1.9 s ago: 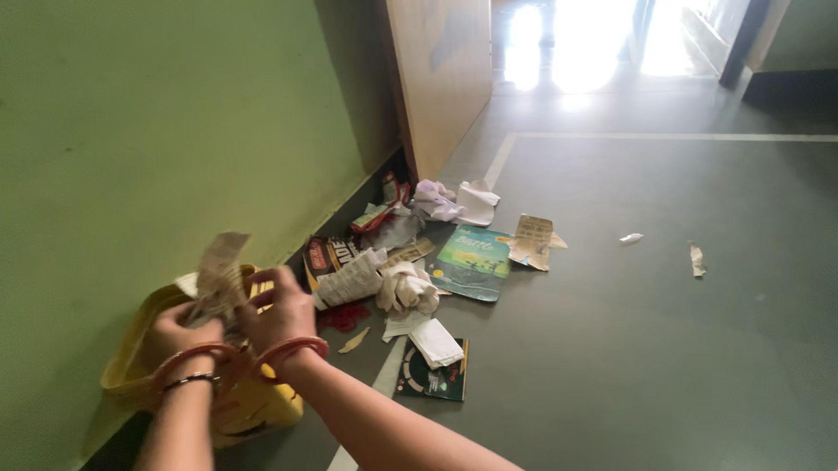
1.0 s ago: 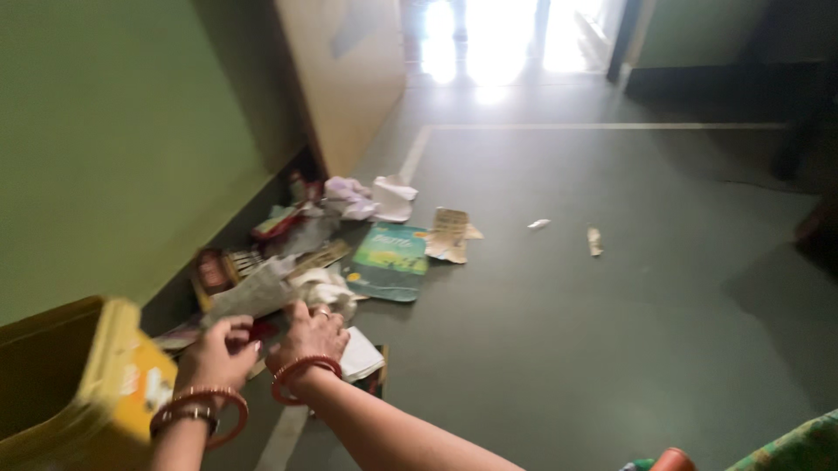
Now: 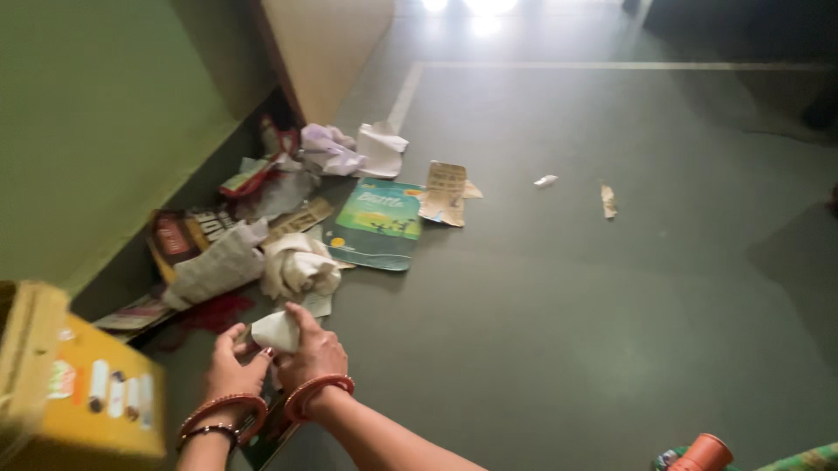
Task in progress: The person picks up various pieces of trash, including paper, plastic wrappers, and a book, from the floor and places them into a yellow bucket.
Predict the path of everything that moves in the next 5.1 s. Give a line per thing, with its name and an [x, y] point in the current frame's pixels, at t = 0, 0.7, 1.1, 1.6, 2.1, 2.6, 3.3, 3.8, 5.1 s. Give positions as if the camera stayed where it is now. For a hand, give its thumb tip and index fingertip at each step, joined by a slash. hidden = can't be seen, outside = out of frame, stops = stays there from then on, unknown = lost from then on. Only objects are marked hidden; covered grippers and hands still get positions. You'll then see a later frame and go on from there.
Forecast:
folded white paper: [275, 332] [192, 317] outside hidden hidden hidden hidden hidden hidden
dark green printed card: [268, 438] [268, 438] [268, 438] [268, 438] [268, 438] [248, 429] [242, 446] [213, 454] outside
left hand: [267, 352]/[240, 329] [191, 343]/[177, 316] [9, 320]/outside [34, 329]/[12, 298] [227, 392]/[209, 367] [265, 408]/[236, 379] [246, 415]/[197, 412] [236, 405]/[222, 406] outside
right hand: [279, 355]/[290, 304] [207, 323]/[210, 306] outside [61, 358]/[64, 314] [244, 416]/[244, 359] [271, 445]/[270, 392] [277, 422]/[274, 376] [275, 384]/[258, 366] outside

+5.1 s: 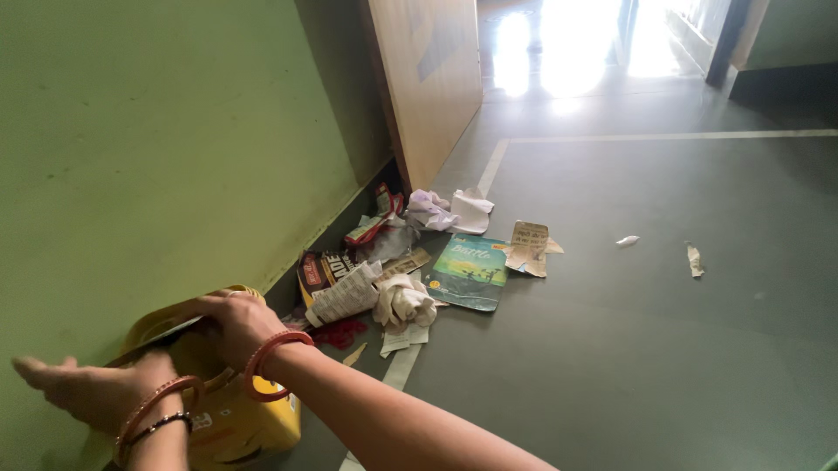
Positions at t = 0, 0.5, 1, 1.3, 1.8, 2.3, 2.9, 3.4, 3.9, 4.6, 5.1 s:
white printed paper slip: [403, 338] [403, 338] [403, 338] [403, 338] [403, 338] [403, 338] [403, 339] [389, 353] [390, 368] [385, 386] [311, 320]
left hand: [146, 357]/[33, 362] [215, 359]/[184, 349] [303, 329]/[299, 311] [325, 413]/[311, 387] [335, 415]/[325, 397] [344, 416]/[338, 399] [384, 397]/[347, 359] [373, 396]/[365, 363] [378, 390]/[370, 392] [380, 414]/[380, 396] [307, 348]/[299, 334]
right hand: [203, 327]/[178, 311] [224, 347]/[233, 296] [297, 343]/[295, 333] [345, 412]/[337, 376] [350, 429]/[335, 398] [353, 415]/[342, 405] [398, 386]/[387, 351] [392, 389]/[385, 384] [391, 405]/[391, 399] [399, 399]/[415, 361] [319, 326]/[336, 304]

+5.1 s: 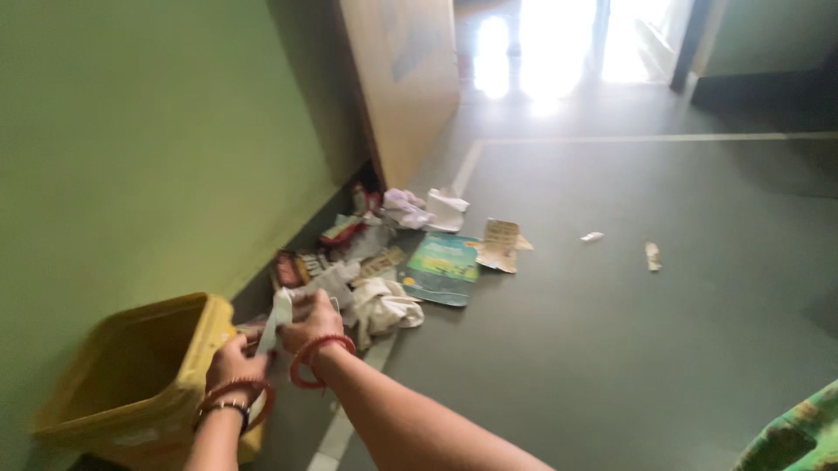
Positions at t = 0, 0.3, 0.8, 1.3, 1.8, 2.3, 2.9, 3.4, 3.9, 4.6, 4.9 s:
white printed paper slip: [275, 322] [155, 284] hidden hidden hidden hidden hidden hidden hidden hidden hidden
crumpled white cloth: [385, 307] [385, 307] [385, 307] [385, 307] [378, 306] [375, 297] [365, 317] [317, 313] [203, 262] hidden hidden
left hand: [270, 351]/[262, 336] [149, 314]/[129, 307] [139, 336]/[137, 315] [290, 342]/[291, 319] [379, 359]/[370, 332] [369, 356]/[340, 332] [308, 389]/[298, 357] [308, 318]/[298, 321] [229, 269]/[179, 269] [203, 302]/[176, 276] [313, 354]/[302, 325]
right hand: [281, 329]/[300, 305] [170, 293]/[183, 263] [146, 385]/[139, 339] [328, 359]/[322, 333] [400, 369]/[390, 343] [381, 351]/[379, 331] [337, 377]/[337, 370] [339, 321]/[353, 296] [249, 283]/[245, 259] [242, 318]/[237, 295] [340, 368]/[340, 336]

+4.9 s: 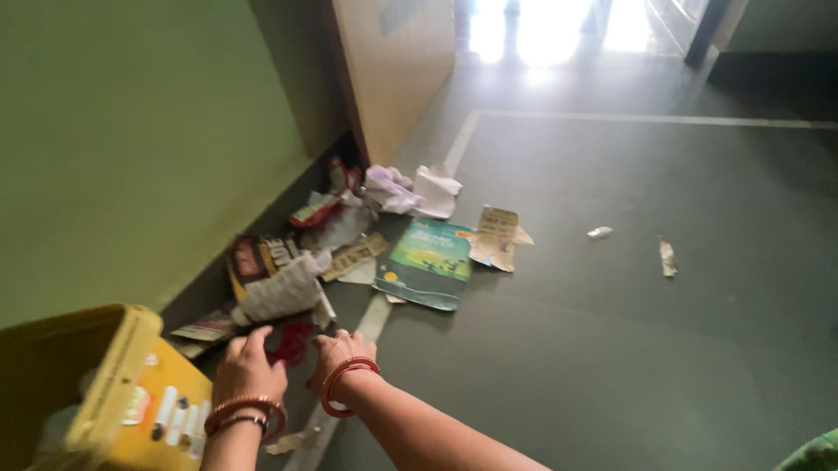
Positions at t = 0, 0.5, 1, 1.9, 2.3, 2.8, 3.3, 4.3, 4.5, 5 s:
red string: [291, 343] [291, 343] [291, 343] [297, 328] [329, 342] [354, 367] [158, 281] hidden hidden hidden
left hand: [280, 366]/[267, 332] [299, 382]/[307, 366] [295, 403]/[262, 355] [283, 353]/[287, 343] [315, 358]/[321, 358] [339, 377]/[340, 371] [152, 281]/[137, 289] [303, 345]/[286, 316] [304, 339]/[287, 305] [279, 359]/[259, 319]
right hand: [310, 388]/[312, 347] [320, 399]/[311, 391] [302, 401]/[293, 355] [310, 384]/[296, 357] [321, 382]/[315, 372] [360, 388]/[360, 354] [158, 298]/[156, 279] [359, 316]/[351, 282] [355, 314]/[340, 278] [317, 317]/[297, 286]

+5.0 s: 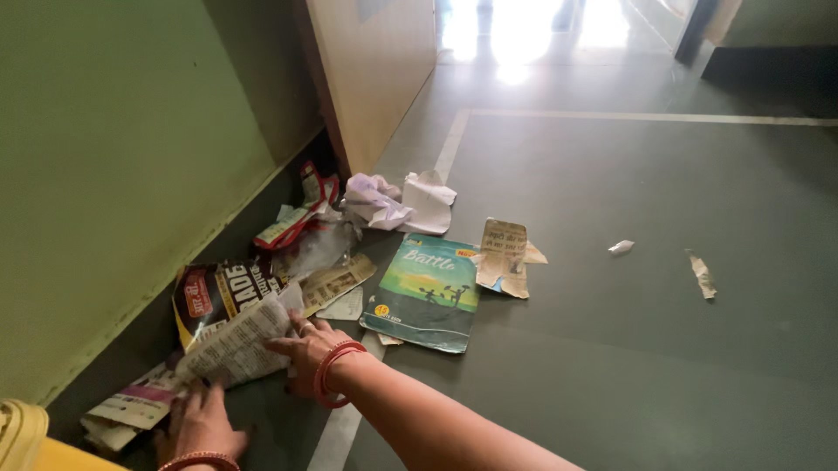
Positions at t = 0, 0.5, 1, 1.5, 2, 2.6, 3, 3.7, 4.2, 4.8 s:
crumpled newspaper with brown and yellow advert: [236, 327] [246, 346] [302, 406] [265, 447] outside outside outside outside outside outside
left hand: [244, 433]/[217, 380] [268, 442]/[229, 410] outside/[269, 456] outside/[214, 462] outside/[220, 449] outside outside/[244, 467] outside outside outside
right hand: [293, 388]/[264, 345] [307, 421]/[287, 392] outside [312, 466]/[334, 421] outside/[274, 457] outside/[353, 380] outside/[327, 439] outside/[21, 267] outside outside

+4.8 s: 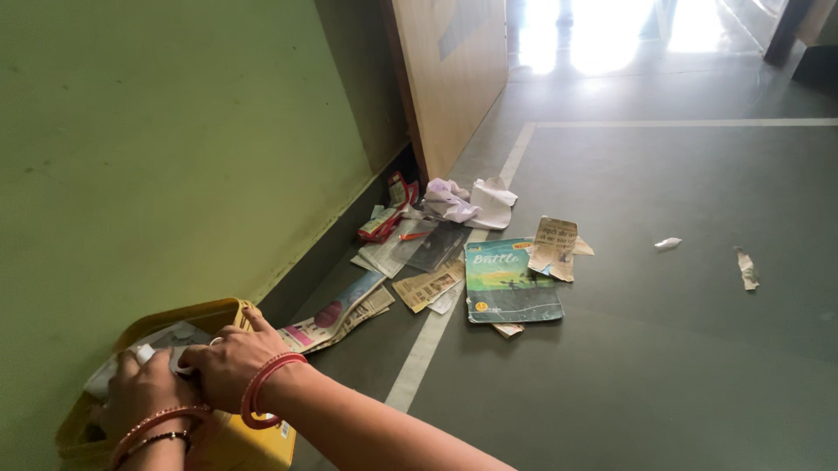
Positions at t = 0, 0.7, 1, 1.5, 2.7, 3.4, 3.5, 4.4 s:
crumpled newspaper with brown and yellow advert: [155, 356] [175, 377] stops
left hand: [176, 370]/[169, 353] [282, 323]/[283, 297] [382, 399]/[373, 364] [395, 396]/[402, 382] [353, 388]/[356, 389] [199, 363]/[202, 343] [199, 361]/[200, 343] [394, 410]/[397, 381]
right hand: [200, 388]/[190, 367] [306, 353]/[299, 320] [400, 415]/[397, 360] [410, 415]/[404, 407] [363, 414]/[357, 404] [202, 398]/[192, 366] [203, 392]/[188, 361] [404, 430]/[393, 408]

